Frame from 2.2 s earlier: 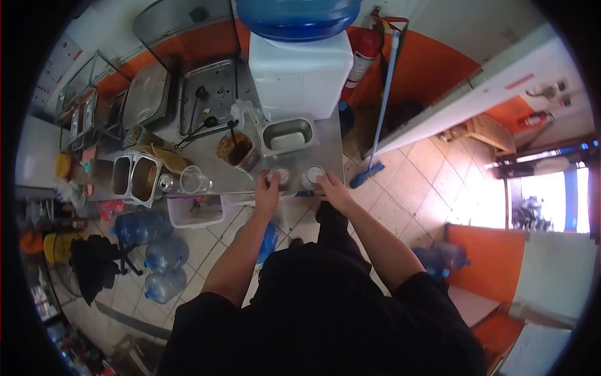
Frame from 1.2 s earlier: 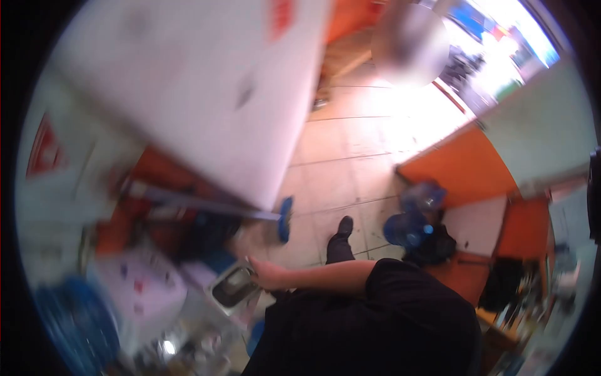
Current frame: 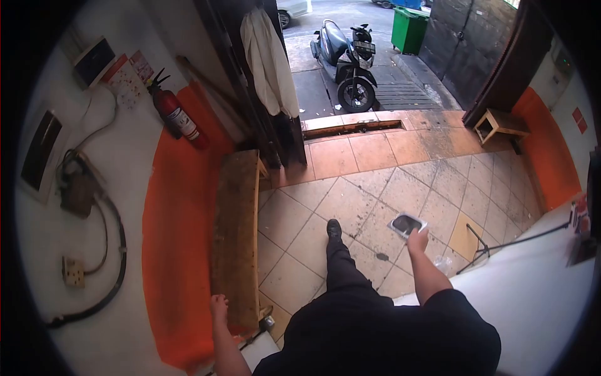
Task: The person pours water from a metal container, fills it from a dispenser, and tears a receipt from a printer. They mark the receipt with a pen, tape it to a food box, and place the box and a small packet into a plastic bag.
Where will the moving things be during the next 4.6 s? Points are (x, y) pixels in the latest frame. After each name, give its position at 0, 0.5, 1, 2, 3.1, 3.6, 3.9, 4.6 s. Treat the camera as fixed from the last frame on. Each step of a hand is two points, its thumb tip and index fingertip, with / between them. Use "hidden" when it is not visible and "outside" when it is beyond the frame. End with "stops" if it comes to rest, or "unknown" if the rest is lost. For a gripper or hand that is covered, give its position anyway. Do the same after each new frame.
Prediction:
small rectangular steel pan: (407, 226) outside (388, 13) outside outside outside hidden hidden
left hand: (223, 297)/(225, 299) (284, 290)/(286, 291) (301, 304)/(303, 306) outside unknown
right hand: (416, 229)/(420, 229) outside (393, 17)/(402, 20) outside unknown

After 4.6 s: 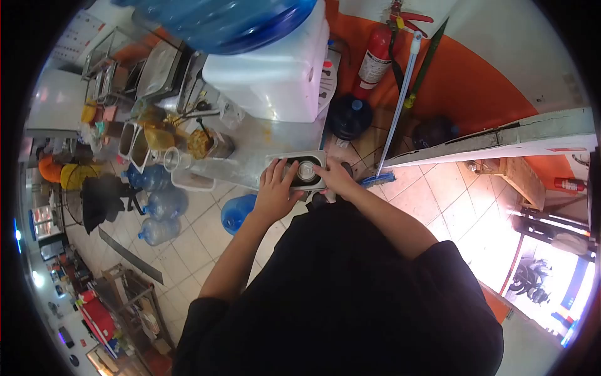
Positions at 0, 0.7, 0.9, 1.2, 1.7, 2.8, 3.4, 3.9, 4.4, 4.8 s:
small rectangular steel pan: (298, 171) (359, 95) (350, 91) (347, 82) (336, 83) (350, 86) (336, 86) (338, 85) stops
silver drink can: (289, 129) (349, 90) (340, 89) (336, 80) (324, 80) (338, 82) (326, 83) (327, 82) stops
silver drink can: (307, 170) (382, 87) (370, 83) (366, 76) (353, 78) (368, 79) (353, 83) (355, 83) stops
left hand: (300, 189)/(297, 164) (337, 51)/(349, 31) (331, 54)/(339, 26) (330, 55)/(336, 27) (333, 53)/(338, 29) (348, 66)/(352, 50) (330, 60)/(338, 21) (327, 54)/(333, 25) unknown
right hand: (315, 164)/(317, 167) (383, 95)/(384, 101) (370, 85)/(370, 92) (368, 80)/(368, 86) (357, 81)/(354, 82) (371, 85)/(370, 87) (358, 84)/(354, 90) (359, 83)/(352, 89) (360, 82)/(358, 92) (361, 81)/(358, 91)

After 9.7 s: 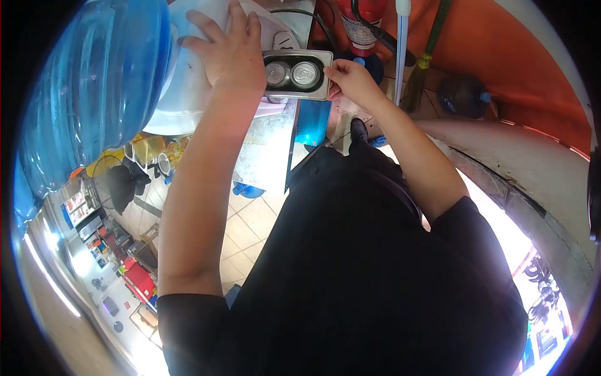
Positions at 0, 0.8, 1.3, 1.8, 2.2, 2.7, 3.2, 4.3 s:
small rectangular steel pan: (294, 73) (300, 76) (303, 72) (350, 102) (312, 162) (254, 150) (248, 128) hidden
silver drink can: (276, 72) (284, 75) (287, 72) (336, 94) (299, 155) (242, 147) (235, 127) hidden
silver drink can: (304, 74) (314, 75) (317, 72) (367, 112) (324, 170) (264, 151) (258, 126) hidden
left hand: (249, 55)/(245, 17) (298, 98)/(304, 98) (298, 92)/(297, 92) (334, 134)/(331, 131) (293, 195)/(292, 193) (245, 185)/(244, 184) (295, 256)/(297, 255) (307, 306)/(310, 302)
right hand: (323, 67)/(327, 78) (325, 66)/(329, 65) (328, 59)/(327, 62) (383, 117)/(380, 118) (328, 186)/(326, 185) (262, 164)/(262, 162) (298, 137)/(303, 135) (225, 274)/(226, 272)

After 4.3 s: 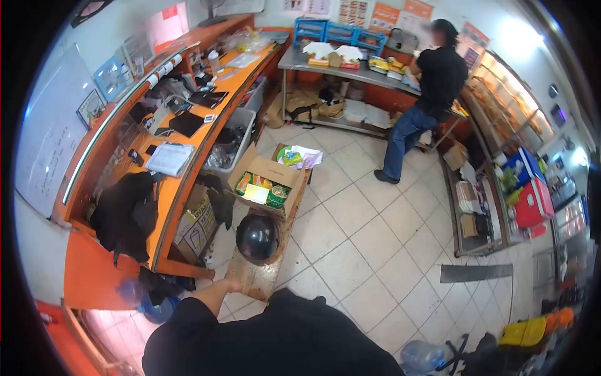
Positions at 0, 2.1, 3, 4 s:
long white printed receipt: hidden hidden (197, 78) (254, 48)
left hand: (238, 290)/(239, 289) (186, 87)/(182, 89) (200, 77)/(194, 82) (255, 46)/(254, 48)
right hand: (368, 339)/(366, 341) (318, 92)/(318, 95) (304, 70)/(306, 73) (255, 45)/(252, 51)

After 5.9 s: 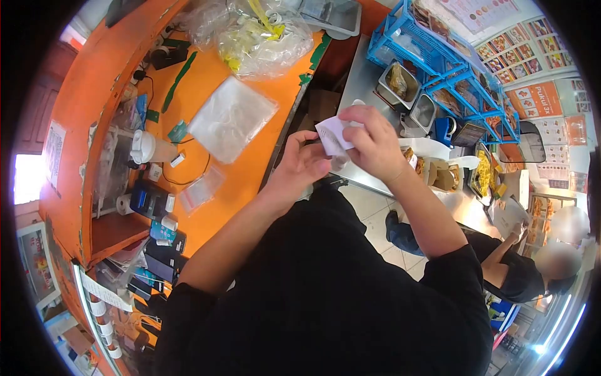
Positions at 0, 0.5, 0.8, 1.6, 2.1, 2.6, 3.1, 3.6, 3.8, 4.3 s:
long white printed receipt: (334, 137) (325, 175) (321, 154) (297, 175) (316, 148) (328, 133) (325, 134) (304, 175) (296, 162) (256, 164)
left hand: (323, 155)/(321, 139) (304, 154)/(318, 130) (302, 150)/(316, 124) (282, 181)/(283, 169) (281, 172)/(277, 167) (330, 129)/(327, 120) (290, 121)/(277, 118) (295, 157)/(285, 144) (291, 139)/(290, 135) (216, 163)/(213, 154)
right hand: (347, 139)/(349, 134) (343, 176)/(346, 134) (340, 165)/(337, 147) (316, 167)/(314, 158) (359, 137)/(361, 126) (347, 138)/(339, 127) (364, 136)/(354, 129) (337, 190)/(327, 171) (304, 162)/(304, 160) (287, 158)/(291, 158)

